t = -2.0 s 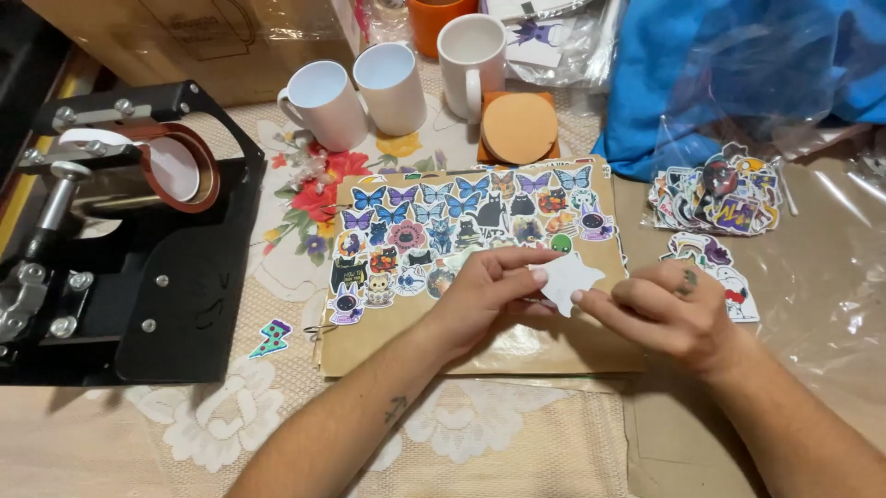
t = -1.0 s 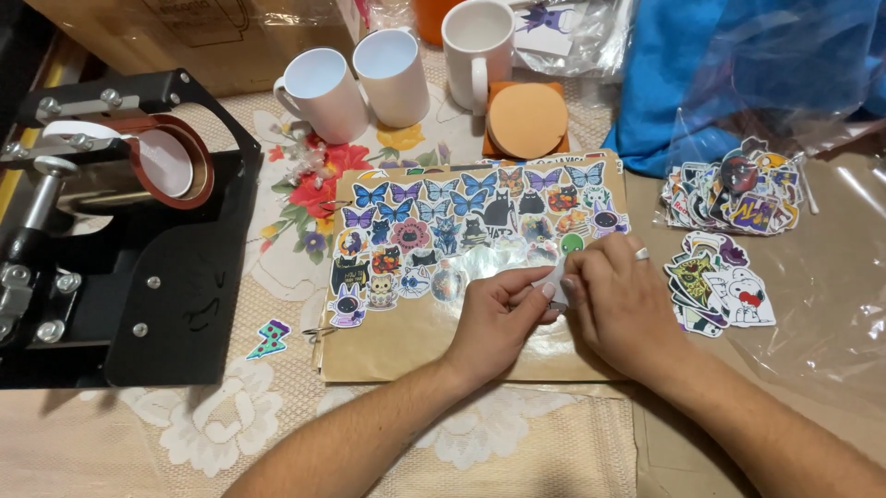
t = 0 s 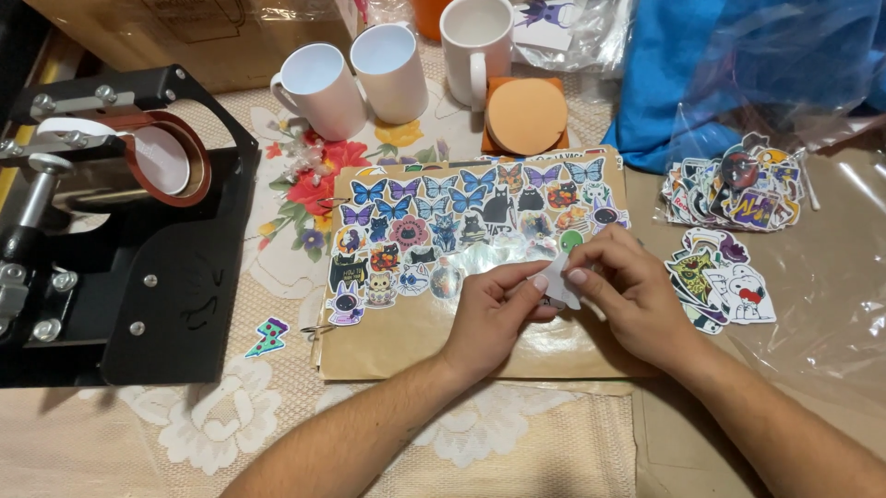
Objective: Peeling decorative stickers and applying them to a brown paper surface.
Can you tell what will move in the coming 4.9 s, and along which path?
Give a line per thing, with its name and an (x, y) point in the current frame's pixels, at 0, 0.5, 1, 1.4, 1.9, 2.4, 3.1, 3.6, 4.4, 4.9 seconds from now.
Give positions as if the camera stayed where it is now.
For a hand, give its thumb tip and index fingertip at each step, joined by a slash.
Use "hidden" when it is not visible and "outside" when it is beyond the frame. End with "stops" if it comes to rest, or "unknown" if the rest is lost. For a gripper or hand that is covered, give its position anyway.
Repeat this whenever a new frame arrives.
yellow-green patterned cat sticker: (559, 282) (606, 317) (702, 310) (779, 305) stops
left hand: (546, 280)/(555, 262) (582, 324)/(593, 310) (763, 351)/(761, 360) (743, 428)/(763, 365) (529, 342)/(532, 225) (525, 343)/(532, 226) (543, 293)/(553, 270) (541, 290)/(553, 273) (537, 288)/(556, 278) (529, 285)/(551, 289)
right hand: (572, 268)/(565, 268) (729, 215)/(718, 206) (854, 170)/(878, 131) (796, 177)/(763, 187) (545, 312)/(549, 261) (571, 288)/(566, 277) (567, 287)/(562, 280) (558, 284)/(559, 279) (557, 284)/(556, 282) (580, 284)/(576, 291)

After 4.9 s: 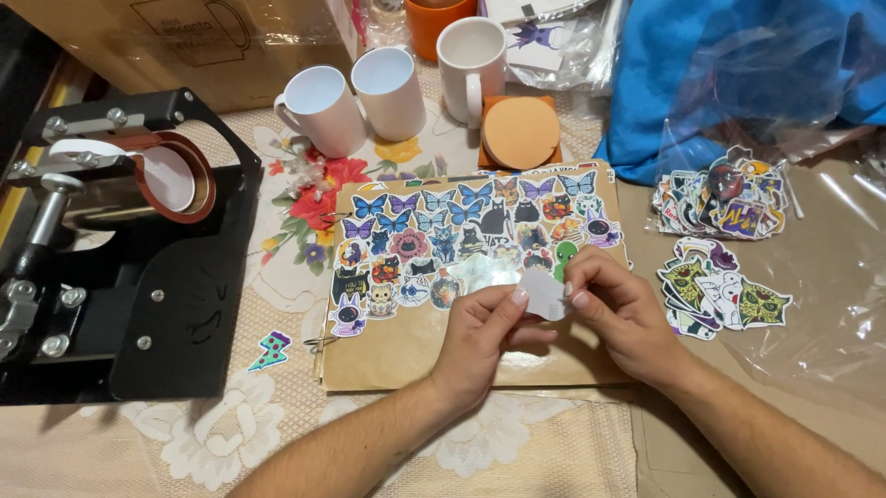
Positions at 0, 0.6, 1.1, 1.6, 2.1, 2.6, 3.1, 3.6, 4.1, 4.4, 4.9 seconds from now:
white kitty sticker with red bow: (543, 293) (634, 303) (736, 298) stops
left hand: (525, 295)/(547, 298) (621, 314)/(641, 302) (702, 342)/(716, 313) (505, 345)/(494, 219) (501, 346)/(496, 225) (513, 292)/(524, 279) (515, 295)/(526, 282) (509, 287)/(522, 280) (511, 292)/(525, 285) stops
right hand: (574, 292)/(571, 299) (817, 193)/(812, 164) (791, 182)/(801, 149) (524, 312)/(515, 268) (526, 298)/(522, 291) (559, 295)/(544, 296) (538, 298)/(531, 286) (540, 278)/(535, 270) (533, 295)/(529, 288) (529, 293)/(524, 295) (531, 294)/(524, 300)

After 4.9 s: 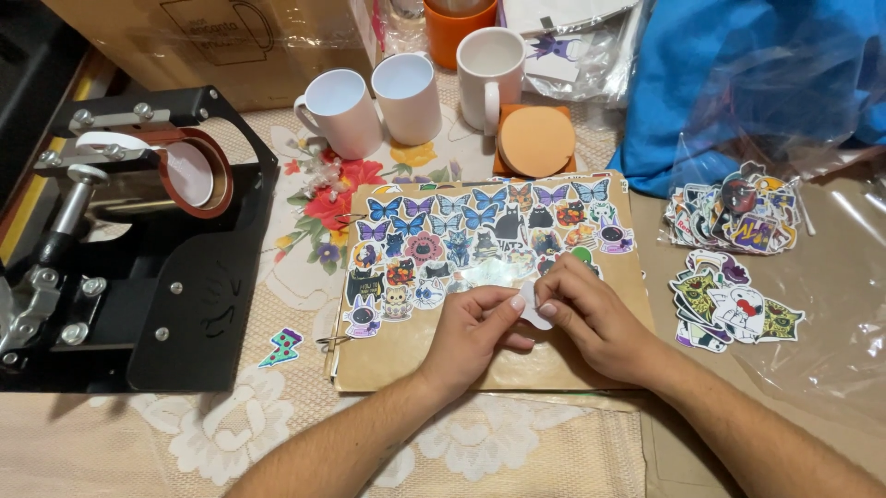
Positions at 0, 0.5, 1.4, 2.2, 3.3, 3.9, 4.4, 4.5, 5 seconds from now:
white character sticker with red heart: (533, 304) (532, 304) (531, 295) (752, 310) stops
green Baby Yoda sticker: (490, 274) (490, 274) (490, 274) (490, 274) (482, 272) (525, 325) (518, 301) (519, 303) (519, 316)
left hand: (523, 299)/(536, 297) (520, 297)/(534, 299) (512, 288)/(529, 292) (748, 348)/(737, 358) (490, 335)/(465, 216) (475, 281)/(506, 286) (507, 326)/(528, 323) (508, 326)/(531, 322) (501, 322)/(524, 328)
right hand: (543, 301)/(535, 306) (548, 298)/(539, 307) (574, 287)/(566, 298) (885, 136)/(866, 140) (500, 271)/(501, 261) (558, 336)/(553, 351) (524, 323)/(524, 307) (529, 323)/(522, 310) (531, 325)/(537, 318)

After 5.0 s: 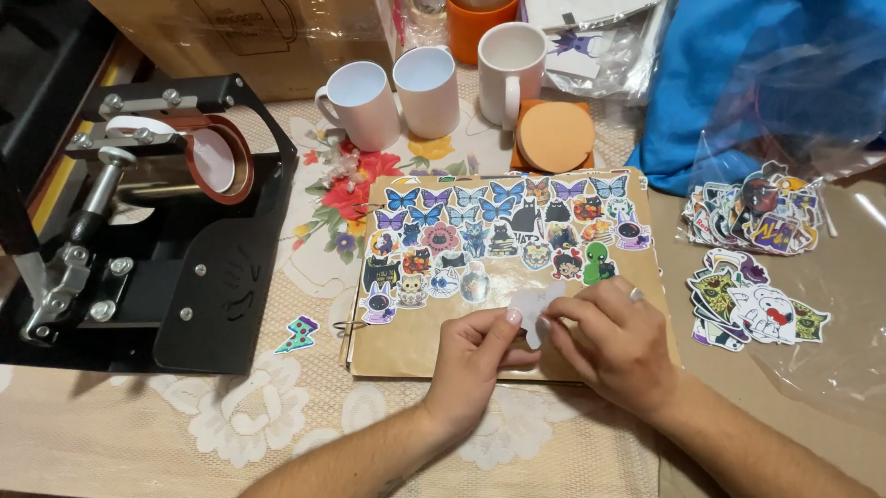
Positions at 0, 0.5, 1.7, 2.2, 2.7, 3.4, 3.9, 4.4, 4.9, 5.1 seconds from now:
green Baby Yoda sticker: (536, 310) (537, 315) (538, 322) (538, 322) (534, 315) (540, 317) (535, 323) (599, 335) (681, 328) (711, 326)
left hand: (518, 315)/(540, 322) (527, 317)/(540, 340) (520, 316)/(532, 336) (519, 316)/(530, 336) (542, 341)/(549, 310) (536, 339)/(538, 316) (534, 336)/(544, 315) (584, 339)/(601, 334) (773, 355)/(807, 318) (689, 371)/(710, 341)
right hand: (549, 318)/(555, 311) (545, 324)/(540, 310) (557, 340)/(544, 325) (552, 335)/(547, 323) (554, 330)/(549, 317) (556, 320)/(551, 322) (546, 318)/(532, 329) outside/(832, 197) outside (827, 216)/(830, 196)

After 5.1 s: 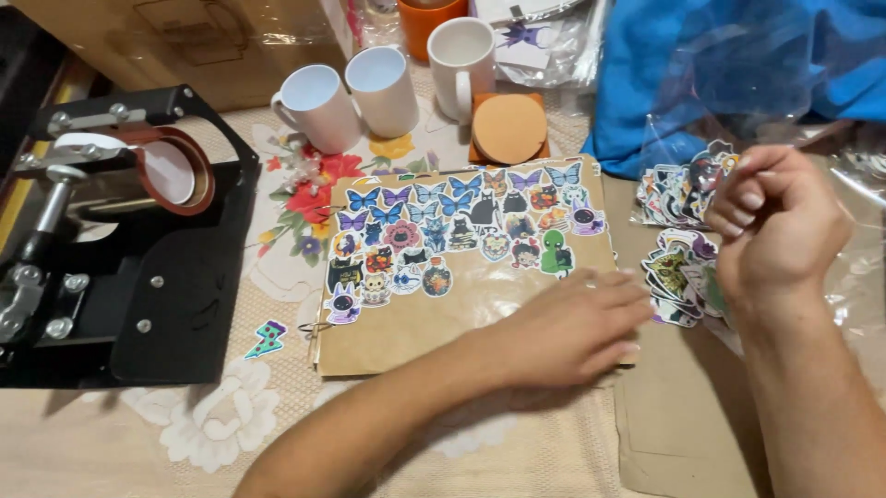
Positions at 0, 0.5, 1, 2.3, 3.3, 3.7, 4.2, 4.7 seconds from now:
green Baby Yoda sticker: (656, 302) (726, 292) stops
round potion bottle sticker: (436, 279) (436, 279) (436, 279) (440, 280) (494, 306) stops
left hand: (634, 348)/(654, 318) (434, 326)/(395, 216) (432, 323)/(394, 217) (434, 333)/(403, 220) (475, 317)/(478, 309) (479, 320)/(475, 319) (474, 318)/(470, 319) (476, 313)/(473, 324)
right hand: (752, 189)/(753, 171) (435, 293)/(453, 273) (439, 303)/(447, 258) (440, 272)/(445, 262) (492, 321)/(481, 306) (491, 315)/(497, 309) (480, 324)/(479, 303) (493, 318)/(494, 307)

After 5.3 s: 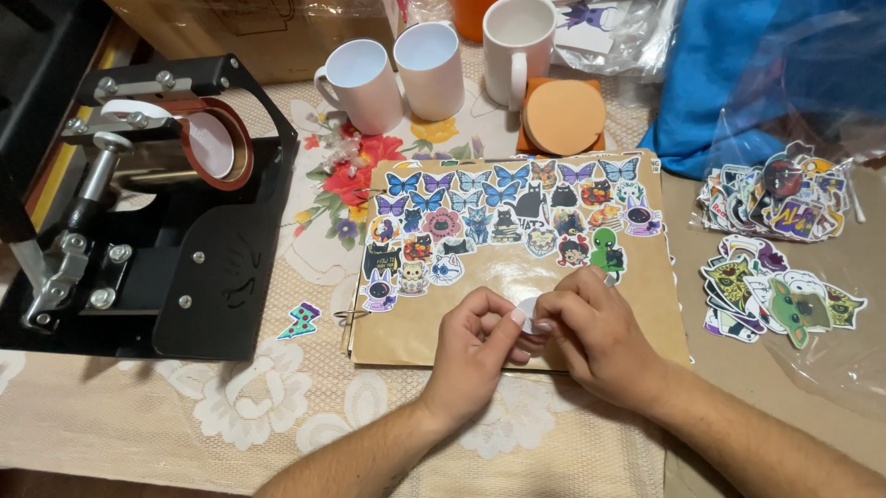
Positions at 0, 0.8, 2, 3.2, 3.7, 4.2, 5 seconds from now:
round potion bottle sticker: (530, 314) (531, 317) (524, 320) (523, 318) (521, 315) (571, 317) hidden
left hand: (523, 313)/(520, 322) (521, 317)/(518, 324) (509, 313)/(506, 319) (505, 307)/(503, 312) (502, 306)/(501, 312) (550, 320)/(554, 320) (694, 314)/(703, 254)
right hand: (546, 317)/(544, 317) (546, 331)/(534, 316) (551, 331)/(542, 329) (558, 328)/(550, 326) (559, 325)/(551, 322) (766, 200)/(746, 204) (715, 175)/(698, 181)

